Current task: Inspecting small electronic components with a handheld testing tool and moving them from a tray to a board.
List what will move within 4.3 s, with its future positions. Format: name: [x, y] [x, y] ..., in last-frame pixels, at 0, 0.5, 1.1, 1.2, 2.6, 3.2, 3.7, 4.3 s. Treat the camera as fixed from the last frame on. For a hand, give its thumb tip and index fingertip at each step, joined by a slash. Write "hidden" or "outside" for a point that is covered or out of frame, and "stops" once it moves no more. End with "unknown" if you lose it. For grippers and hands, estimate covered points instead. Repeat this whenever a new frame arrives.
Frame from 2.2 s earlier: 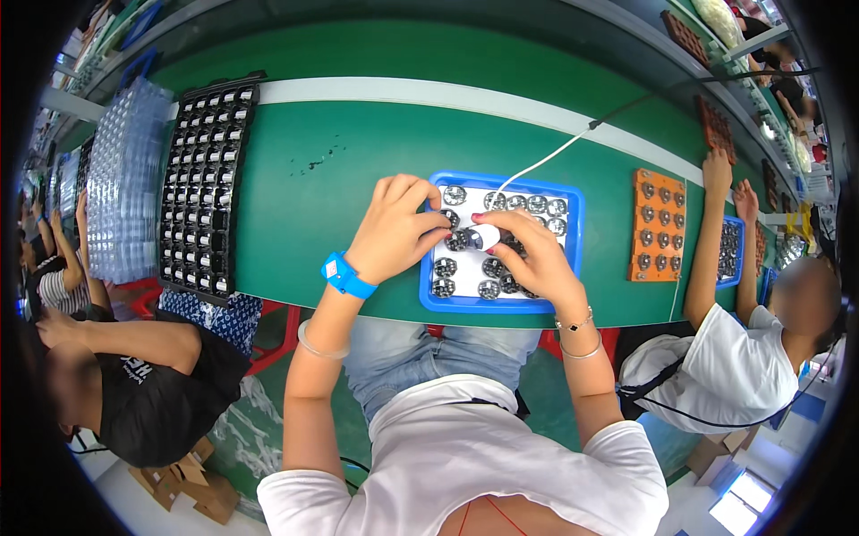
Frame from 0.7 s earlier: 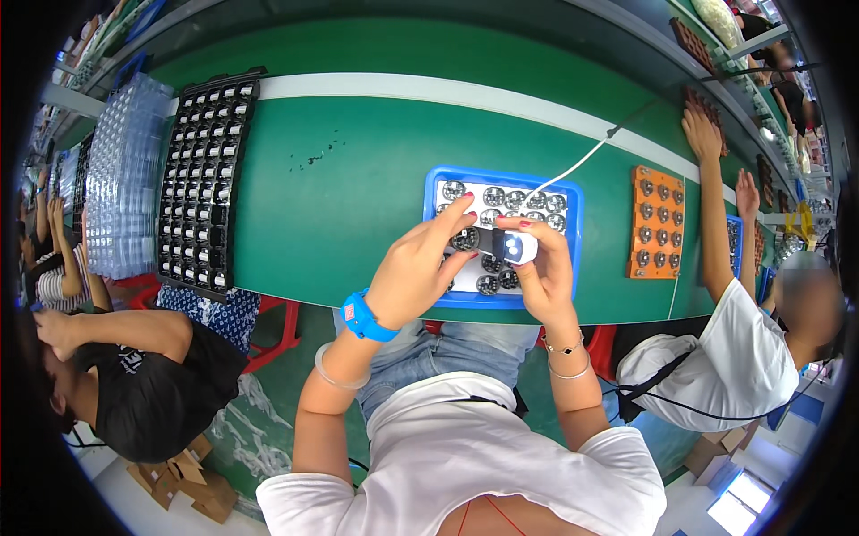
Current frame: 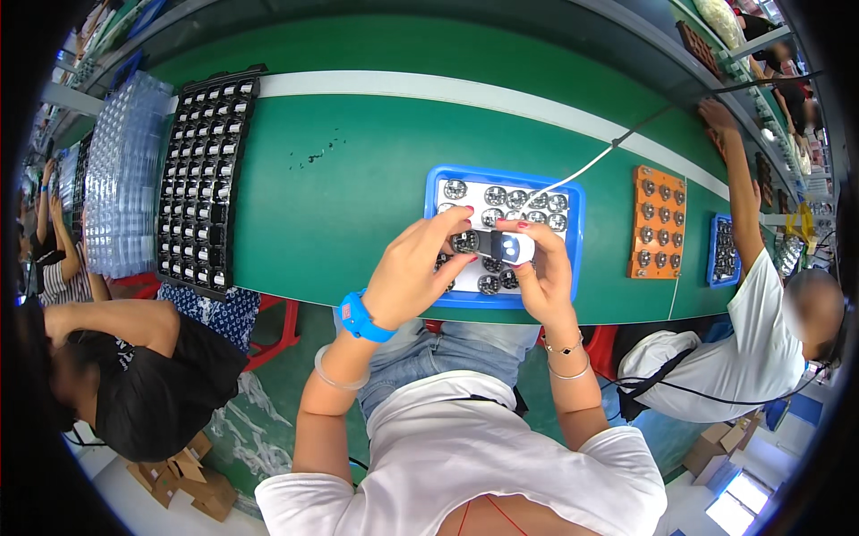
white and black corded testing tool: [506, 247] [512, 241] [514, 251] [514, 251] [485, 264] [486, 262] [477, 287] [654, 252]
small round black component: [464, 241] [465, 234] [472, 236] [471, 236] [457, 211] stops
small round black component: hidden hidden hidden hidden [444, 261] [457, 259] [462, 255] [462, 255]
left hand: [471, 261]/[466, 210] [474, 252]/[456, 206] [476, 257]/[466, 202] [476, 257]/[465, 204] [452, 227]/[450, 218] [452, 276]/[449, 266] [451, 282]/[449, 268] [473, 321]/[462, 263]
right hand: [509, 259]/[518, 226] [513, 255]/[528, 231] [513, 264]/[526, 234] [516, 264]/[530, 233] [495, 274]/[491, 249] [495, 275]/[494, 250] [486, 300]/[482, 273] [657, 272]/[669, 257]

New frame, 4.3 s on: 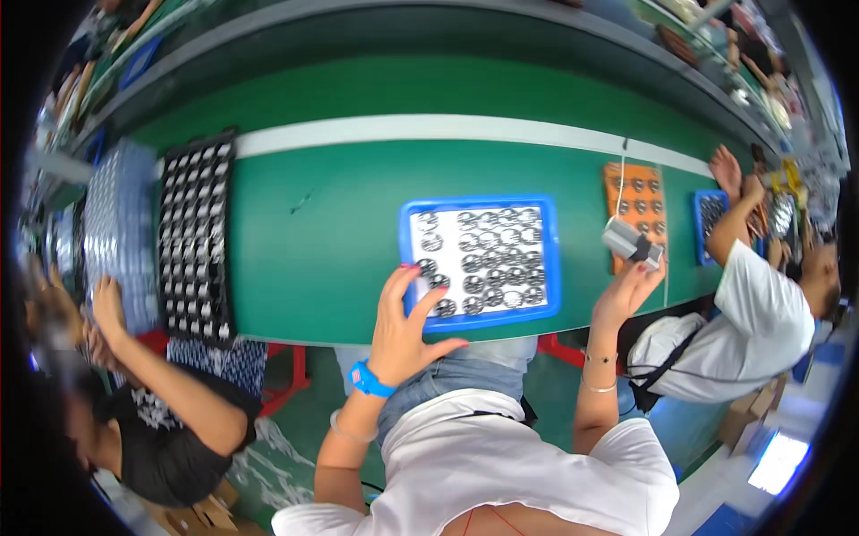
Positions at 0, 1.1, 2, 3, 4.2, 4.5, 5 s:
white and black corded testing tool: [631, 244] [653, 205] [564, 209] [547, 229] [571, 239] [613, 238] [600, 243]
blue tray partly filled with components: [481, 263] [500, 36] [449, 35] stops
orange component board: [636, 214] [600, 222] [508, 277] stops
left hand: [461, 342]/[439, 289] [483, 89]/[472, 39] [475, 250]/[479, 219] [507, 248]/[514, 207] [551, 252]/[557, 216] [555, 244]/[569, 216] [578, 251]/[589, 221]
right hand: [636, 263]/[647, 246] [657, 216]/[667, 211] [570, 213]/[570, 182] [539, 245]/[548, 213] [566, 250]/[577, 215] [604, 248]/[619, 217] [592, 253]/[603, 222]

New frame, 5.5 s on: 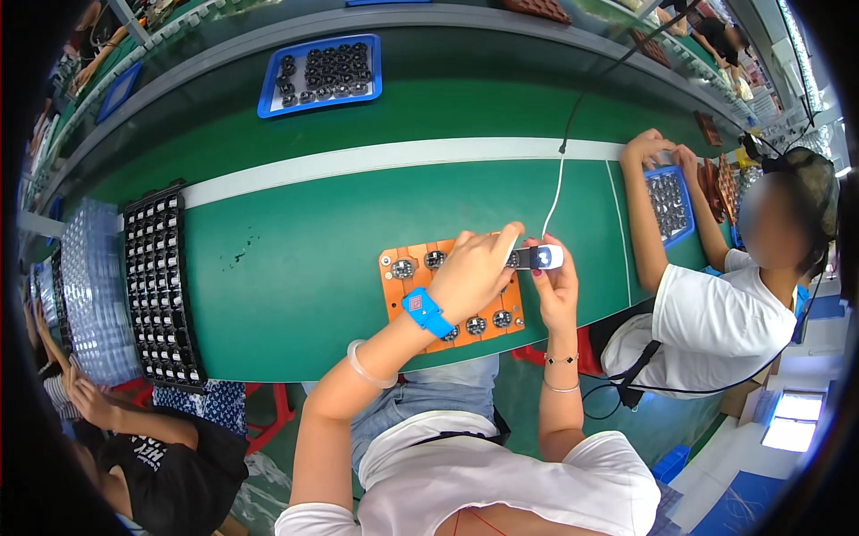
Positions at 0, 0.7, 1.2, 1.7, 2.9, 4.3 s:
white and black corded testing tool: [537, 257] [536, 283] [536, 289] [558, 290] [550, 289] [438, 208]
left hand: [513, 268]/[519, 234] [507, 296]/[509, 276] [512, 303]/[513, 282] [525, 306]/[521, 277] [501, 308]/[502, 285] [423, 275]/[394, 229]
right hand: [532, 269]/[542, 235] [530, 294]/[535, 265] [534, 300]/[539, 269] [550, 301]/[563, 260] [542, 299]/[554, 265] [432, 234]/[436, 213]

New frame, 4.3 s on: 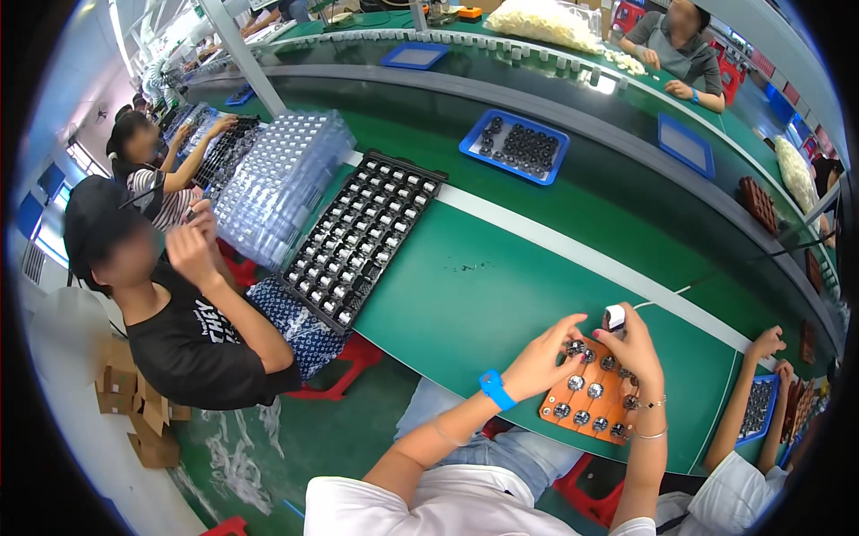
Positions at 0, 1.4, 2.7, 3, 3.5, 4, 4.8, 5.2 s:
white and black corded testing tool: [613, 319] [627, 406] [633, 411] [605, 404] [628, 405] [588, 427] [621, 428] [621, 428]
left hand: [581, 359]/[583, 315] [596, 402]/[620, 375] [572, 397]/[594, 368] [583, 402]/[604, 375] [579, 397]/[599, 366] [561, 426]/[570, 407] [563, 421]/[577, 401] [582, 426]/[599, 404]
right hand: [599, 335]/[610, 322] [616, 415]/[632, 391] [616, 419]/[640, 396] [596, 412]/[610, 386] [610, 412]/[633, 389] [583, 434]/[593, 410] [602, 437]/[629, 415] [612, 437]/[632, 417]

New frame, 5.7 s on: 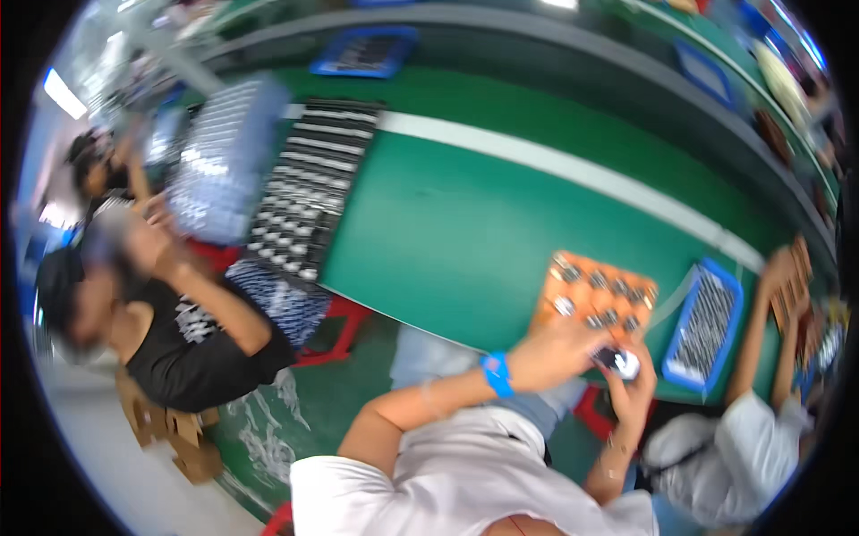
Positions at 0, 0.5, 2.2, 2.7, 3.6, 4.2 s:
white and black corded testing tool: [617, 362] [638, 364] [646, 369] [713, 359] [709, 334] [634, 314]
orange component board: [592, 308] [592, 308] [592, 308] [602, 309] [642, 167] [650, 118]
blue tray full of components: [702, 326] [702, 326] [702, 326] [702, 326] [684, 316] [601, 308]
left hand: [593, 360]/[610, 337] [579, 357]/[598, 336] [624, 368]/[645, 342] [577, 370]/[603, 330] [616, 196]/[612, 143] [615, 160]/[613, 135]
right hand: [603, 370]/[618, 348] [619, 373]/[642, 348] [636, 376]/[655, 346] [700, 361]/[717, 363] [704, 341]/[723, 334] [626, 323]/[654, 305]

